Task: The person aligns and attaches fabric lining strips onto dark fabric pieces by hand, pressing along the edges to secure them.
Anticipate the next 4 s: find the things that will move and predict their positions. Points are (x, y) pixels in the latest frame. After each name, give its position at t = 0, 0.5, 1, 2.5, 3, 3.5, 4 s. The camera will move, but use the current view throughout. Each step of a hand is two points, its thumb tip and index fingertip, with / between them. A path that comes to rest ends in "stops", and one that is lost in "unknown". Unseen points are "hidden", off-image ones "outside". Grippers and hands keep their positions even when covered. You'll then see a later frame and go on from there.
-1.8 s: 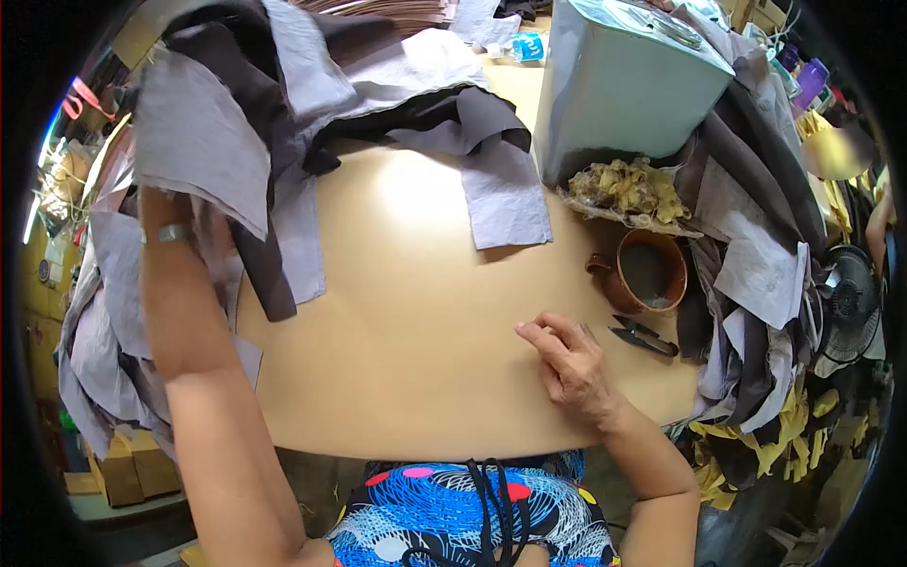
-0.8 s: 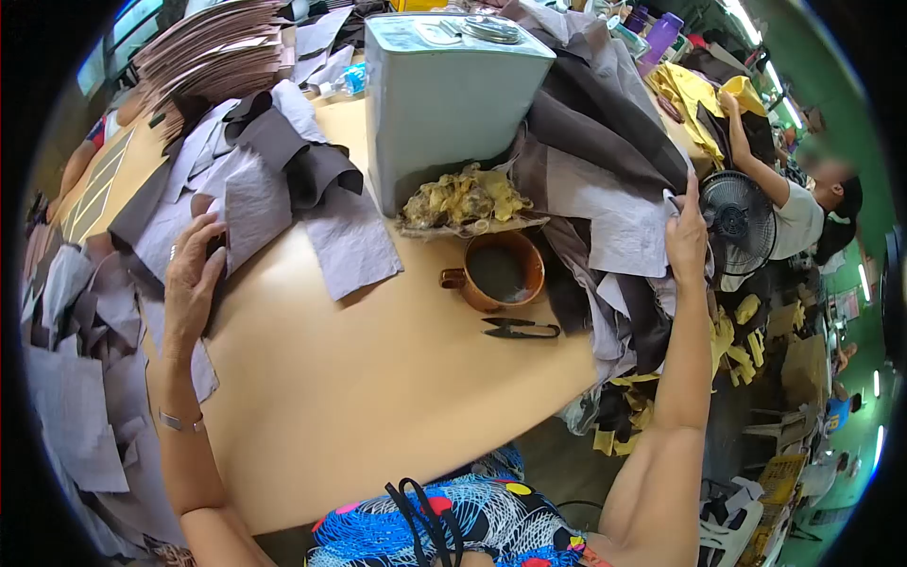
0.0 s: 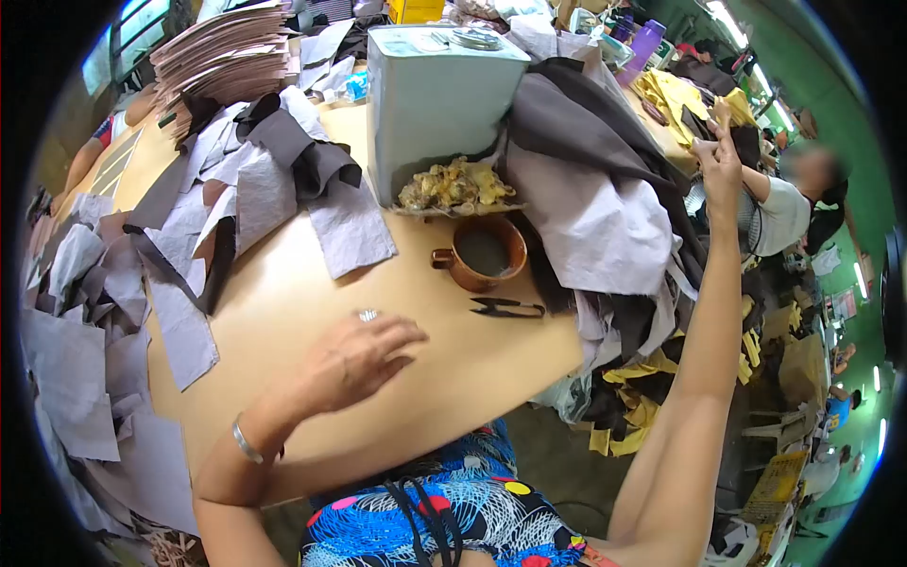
dark fabric piece with lavender lining strips: (602, 125) (594, 139) (592, 118) (434, 360) (287, 366) (280, 369) (260, 361)
left hand: (407, 363)/(418, 339) (413, 358)/(422, 342) (405, 363)/(423, 344) (350, 416)/(260, 242) (159, 362)/(146, 327) (300, 520)/(369, 521) (326, 345)/(327, 339)
right hand: (690, 137)/(704, 120) (598, 163)/(617, 130) (634, 104)/(647, 82) (426, 525)/(582, 45) (342, 274)/(333, 188) (449, 367)/(470, 295) (452, 418)/(440, 347)

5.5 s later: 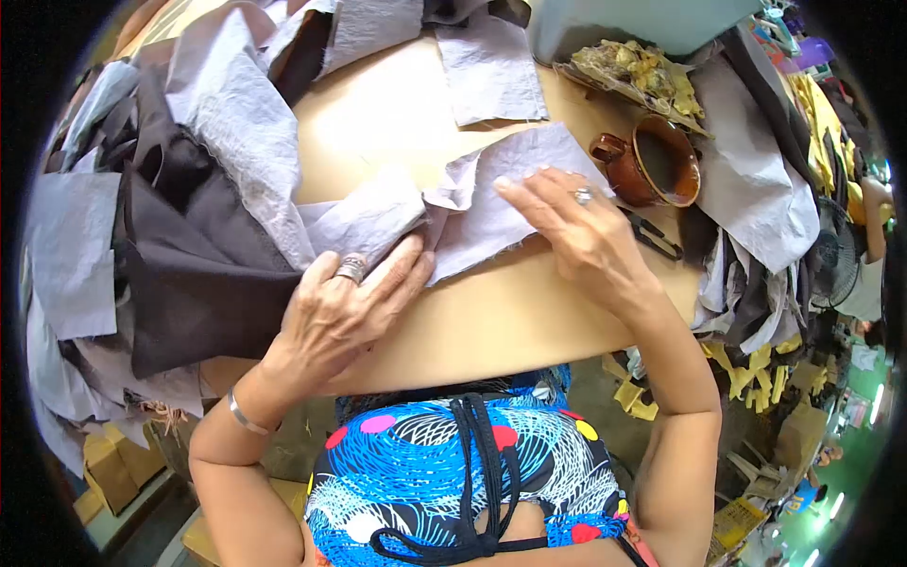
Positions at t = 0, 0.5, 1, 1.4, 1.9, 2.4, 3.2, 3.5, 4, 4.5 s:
dark fabric piece with lavender lining strips: (248, 234) (245, 210) (255, 229) (260, 229) (252, 229) (250, 233) (246, 236) (266, 228) (260, 238) (250, 248)
left hand: (379, 288)/(412, 255) (390, 288)/(425, 262) (404, 303)/(424, 275) (404, 301)/(415, 279) (393, 307)/(408, 284) (391, 311)/(404, 290) (380, 320)/(391, 296) (419, 302)/(429, 282) (395, 320)/(412, 299) (381, 326)/(386, 307)
right hand: (552, 216)/(516, 177) (652, 212)/(672, 173) (657, 255)/(659, 220) (601, 235)/(587, 195) (595, 236)/(587, 195) (565, 255)/(544, 204) (622, 235)/(615, 192) (659, 211)/(677, 179) (574, 287)/(551, 244) (521, 281)/(510, 231)

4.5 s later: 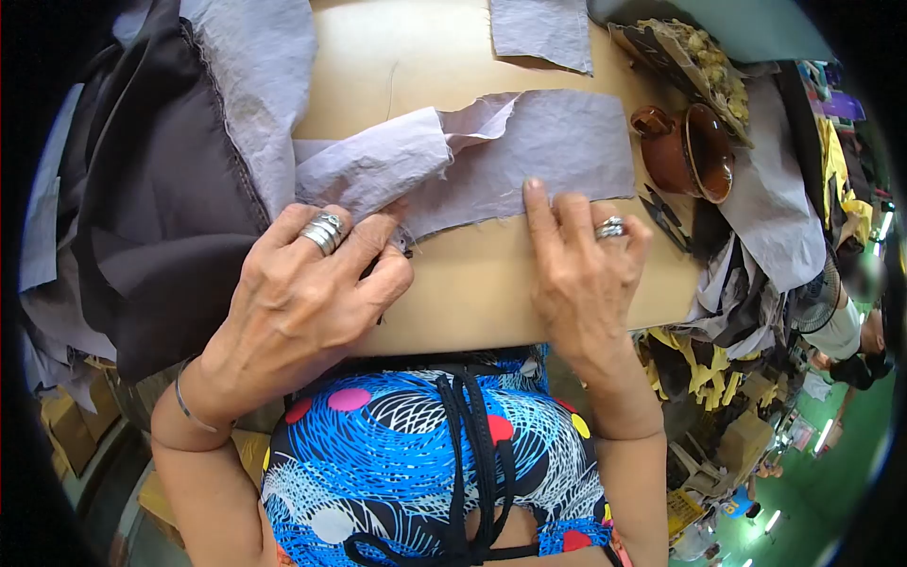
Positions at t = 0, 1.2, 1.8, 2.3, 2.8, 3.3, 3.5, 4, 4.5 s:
dark fabric piece with lavender lining strips: (206, 163) (180, 179) (226, 154) hidden outside outside hidden outside outside
left hand: (366, 279)/(376, 254) (232, 139)/(228, 54) (237, 73)/(253, 13) unknown
right hand: (539, 244)/(538, 184) (529, 229)/(489, 182) (554, 235)/(541, 165) (598, 225)/(663, 167) (672, 107)/(780, 30) unknown

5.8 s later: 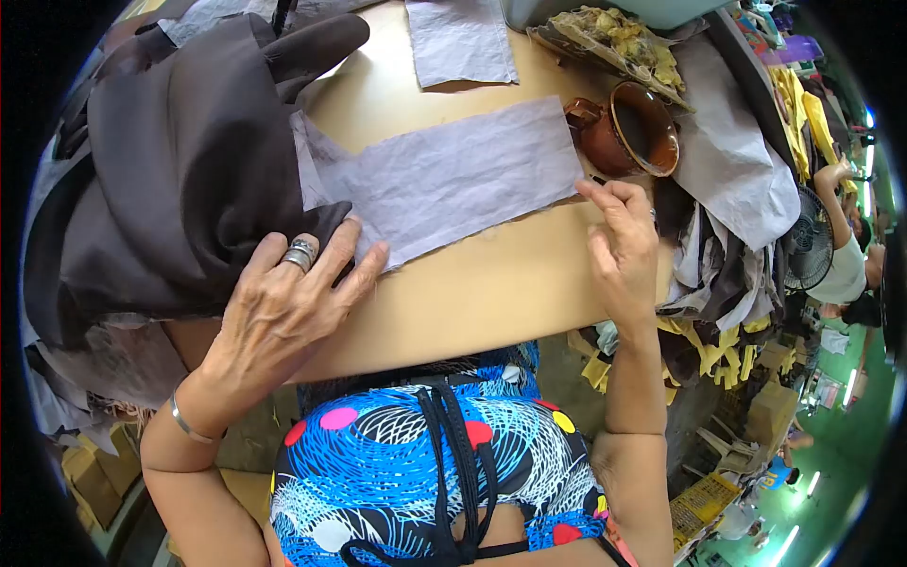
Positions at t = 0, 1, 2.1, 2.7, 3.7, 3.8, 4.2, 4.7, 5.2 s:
dark fabric piece with lavender lining strips: (241, 184) (243, 187) (239, 191) (235, 174) (229, 210) (226, 214) (220, 215) (150, 237) (174, 159)
left hand: (330, 284)/(377, 243) (330, 284)/(373, 241) (340, 281)/(366, 241) (347, 262)/(379, 222) (310, 304)/(326, 265) (309, 304)/(325, 265) (314, 299)/(326, 265) (233, 353)/(215, 344) (72, 235)/(58, 211)
right hand: (597, 234)/(586, 187) (554, 238)/(546, 194) (475, 282)/(440, 237) (645, 184)/(654, 141) (465, 270)/(453, 212) (449, 273)/(431, 216) (403, 301)/(368, 251) (487, 237)/(431, 181) (519, 212)/(514, 143)

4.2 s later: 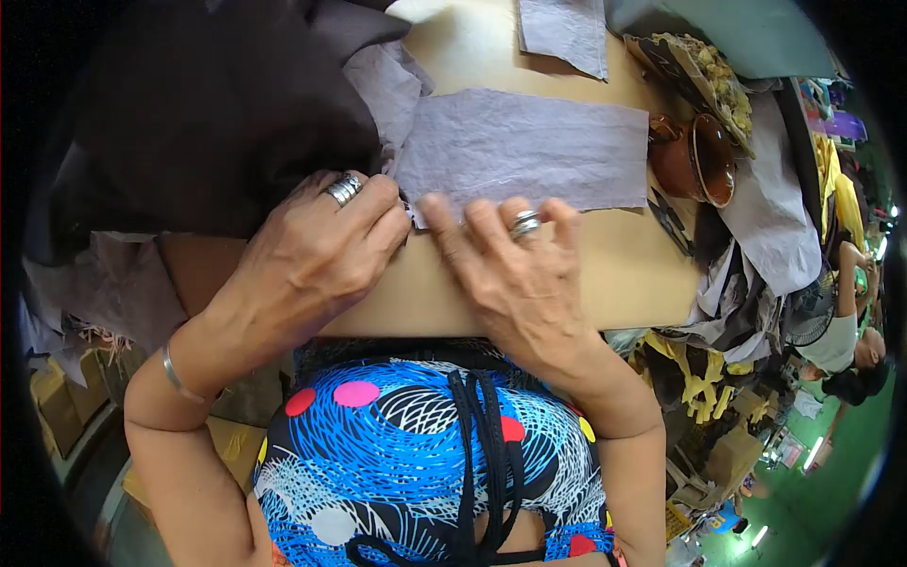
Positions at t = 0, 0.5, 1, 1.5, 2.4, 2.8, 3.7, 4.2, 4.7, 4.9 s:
dark fabric piece with lavender lining strips: (276, 120) (185, 121) (227, 55) (348, 16) (316, 30) (328, 33) (342, 43) outside (379, 5) (368, 6)
left hand: (366, 241)/(392, 206) (257, 288)/(240, 272) unknown
right hand: (465, 266)/(441, 202) (572, 220)/(547, 147) (599, 204)/(626, 138) (659, 198)/(731, 146) (593, 12)/outside (542, 154)/(628, 47) (510, 231)/(579, 135) (709, 222)/(742, 183) (688, 212)/(715, 176) (684, 208)/(709, 178)

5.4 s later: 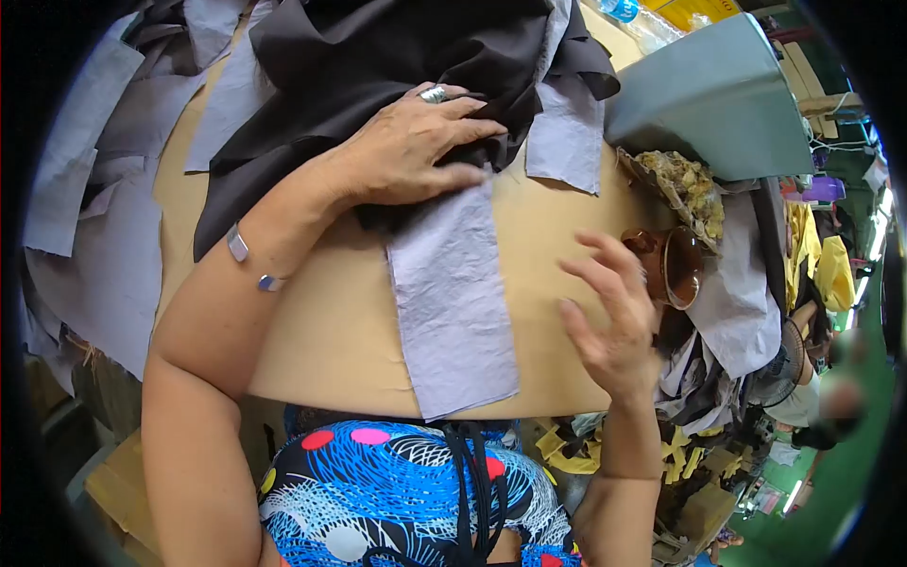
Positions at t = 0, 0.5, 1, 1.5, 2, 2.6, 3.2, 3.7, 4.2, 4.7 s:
dark fabric piece with lavender lining strips: (383, 92) (375, 108) (371, 112) (370, 113) (373, 112) (374, 109) (404, 100) (380, 107) (364, 122) (358, 139)
left hand: (476, 164)/(498, 123) (461, 147)/(497, 125) (463, 146)/(495, 121) (442, 136)/(496, 114) stops
right hand: (564, 304)/(567, 267) (498, 231)/(482, 174) (500, 237)/(487, 184) (498, 241)/(480, 214) (509, 257)/(481, 241) (514, 269)/(490, 237) (665, 318)/(688, 279) (641, 321)/(647, 302) (529, 313)/(501, 299) (531, 362)/(512, 346)

